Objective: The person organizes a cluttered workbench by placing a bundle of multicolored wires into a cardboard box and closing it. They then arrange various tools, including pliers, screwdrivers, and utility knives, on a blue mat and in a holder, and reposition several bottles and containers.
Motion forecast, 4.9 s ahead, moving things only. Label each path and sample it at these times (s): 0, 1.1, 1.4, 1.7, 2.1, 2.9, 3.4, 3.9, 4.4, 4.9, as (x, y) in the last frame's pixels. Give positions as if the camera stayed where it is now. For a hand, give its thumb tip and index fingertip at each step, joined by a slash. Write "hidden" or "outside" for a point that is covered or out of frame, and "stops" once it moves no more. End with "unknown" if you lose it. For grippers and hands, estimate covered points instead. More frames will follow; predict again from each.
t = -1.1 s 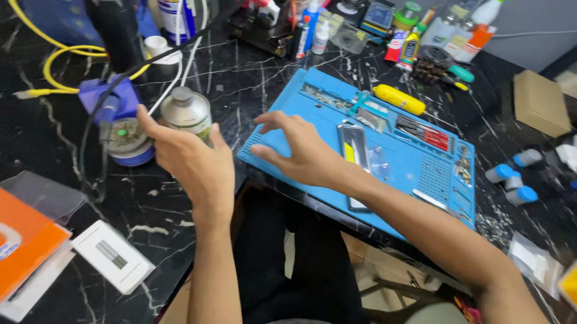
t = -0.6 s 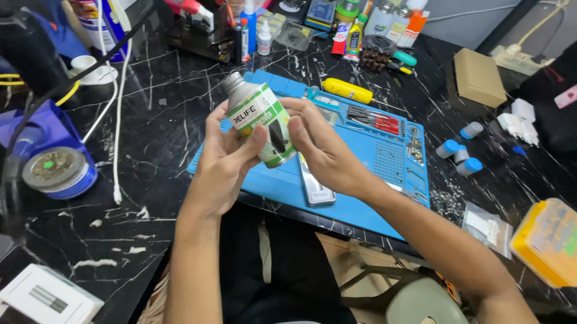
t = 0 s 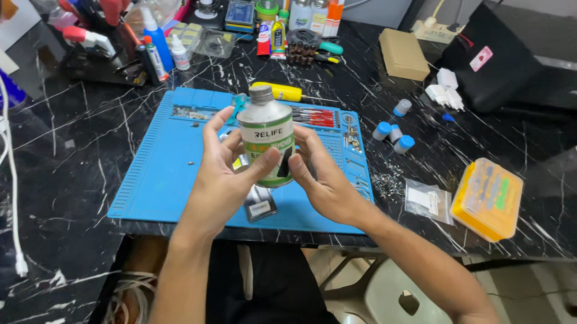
green and white RELIFE metal can: (267, 140) (358, 95) (348, 60) (326, 22) outside outside outside outside outside outside
pair of slim orange and white boxes: (334, 17) (334, 17) (334, 17) (334, 17) (334, 17) (332, 16) (332, 18) (337, 18) (352, 20) (351, 22)
pump dispenser bottle with yellow and orange label: (318, 16) (318, 16) (318, 16) (318, 16) (318, 16) (317, 16) (317, 20) (323, 21) (337, 24) (336, 18)
left hand: (273, 152)/(236, 108) (338, 131)/(348, 106) (343, 90)/(351, 66) (338, 39)/(328, 10) outside outside outside outside outside outside
right hand: (294, 160)/(277, 126) (352, 102)/(359, 80) (342, 66)/(348, 47) (332, 11)/(334, 4) outside/(370, 2) (315, 12)/outside (316, 19)/outside (320, 14)/outside (336, 17)/outside (336, 15)/outside

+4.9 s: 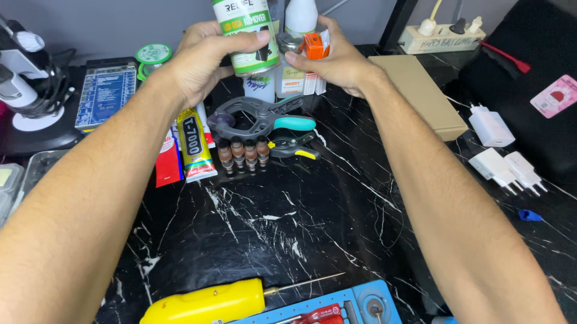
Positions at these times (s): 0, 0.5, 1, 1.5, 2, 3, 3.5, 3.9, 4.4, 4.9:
green and white RELIFE metal can: (246, 31) (208, 12) (228, 47) (223, 48) (215, 44) stops
pump dispenser bottle with blue lettering: (259, 81) (259, 81) (259, 81) (259, 81) (265, 70) (249, 69) (250, 70) (253, 75) stops
left hand: (267, 39)/(267, 31) (236, 37)/outside (249, 74)/(223, 15) (242, 71)/(216, 14) (281, 93)/(262, 38) (268, 94)/(232, 50) (265, 90)/(224, 60) (227, 94)/(227, 78) (211, 174)/(178, 90) (220, 175)/(197, 117)
right hand: (288, 59)/(309, 19) (292, 60)/(311, 21) (292, 59)/(316, 21) (293, 60)/(313, 22) (294, 71)/(304, 31) (291, 89)/(294, 64) (299, 91)/(306, 58) (308, 99)/(318, 66) (294, 167)/(287, 112) (303, 157)/(272, 125)

